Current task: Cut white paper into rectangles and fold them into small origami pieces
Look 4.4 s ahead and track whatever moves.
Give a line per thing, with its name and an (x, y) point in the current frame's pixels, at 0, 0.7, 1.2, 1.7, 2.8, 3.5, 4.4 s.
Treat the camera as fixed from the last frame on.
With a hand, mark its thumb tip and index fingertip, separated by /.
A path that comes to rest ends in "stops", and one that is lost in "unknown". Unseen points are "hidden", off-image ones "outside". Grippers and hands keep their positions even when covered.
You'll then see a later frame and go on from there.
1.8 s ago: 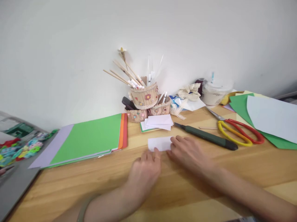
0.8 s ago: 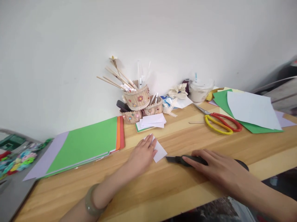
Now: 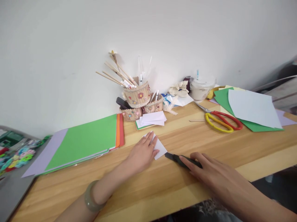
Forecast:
dark green utility knife: (201, 167) (198, 166) (198, 164) (198, 163) (193, 160) (192, 156) (191, 160)
right hand: (205, 171)/(181, 157) (202, 171)/(179, 156) (202, 169)/(179, 155) (198, 166)/(177, 154) (195, 161)/(174, 150) (189, 156)/(173, 147) (191, 162)/(173, 150)

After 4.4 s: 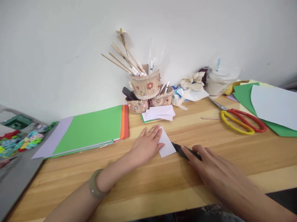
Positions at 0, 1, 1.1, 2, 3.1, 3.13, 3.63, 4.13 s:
dark green utility knife: (203, 162) (198, 161) (199, 161) (196, 156) (204, 135) (205, 133) (219, 131) (219, 131)
folded white paper piece: (164, 142) (164, 142) (164, 142) hidden (165, 142) (164, 142) (161, 138) (157, 113)
right hand: (201, 162)/(181, 147) (200, 161)/(183, 146) (200, 161)/(182, 146) (194, 157)/(179, 142) (201, 134)/(189, 124) (203, 134)/(190, 123) (168, 138)/(164, 124) (165, 114)/(160, 112)

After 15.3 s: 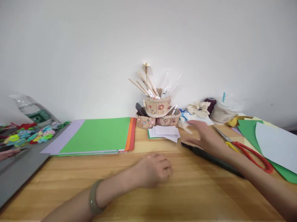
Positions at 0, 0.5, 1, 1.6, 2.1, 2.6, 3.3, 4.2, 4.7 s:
dark green utility knife: (213, 159) (213, 159) (219, 156) (223, 154) stops
folded white paper piece: (166, 131) (166, 131) (167, 132) (167, 133) (167, 134) (169, 143) (171, 162) (171, 156) (170, 158)
left hand: (166, 171)/(167, 172) (151, 146)/(155, 144) (150, 146)/(154, 140) (149, 148)/(154, 142) (150, 149)/(155, 144) (151, 148)/(155, 145) (164, 167)/(164, 167) (159, 160)/(162, 164) (159, 159)/(160, 163)
right hand: (187, 136)/(189, 123) (173, 134)/(173, 127) (209, 150)/(208, 146) (176, 138)/(169, 135) (174, 141)/(170, 140) unknown

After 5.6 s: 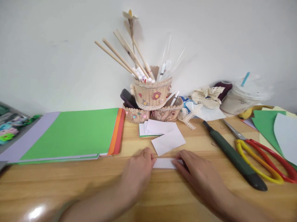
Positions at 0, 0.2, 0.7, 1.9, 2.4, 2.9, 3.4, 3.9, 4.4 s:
left hand: (150, 158)/(150, 159) (151, 158)/(150, 159) (149, 160)/(151, 157) (149, 166)/(148, 168) (149, 165)/(149, 168) (149, 164)/(148, 167) (145, 166)/(149, 170) (163, 177)/(174, 171) (155, 174)/(164, 171)

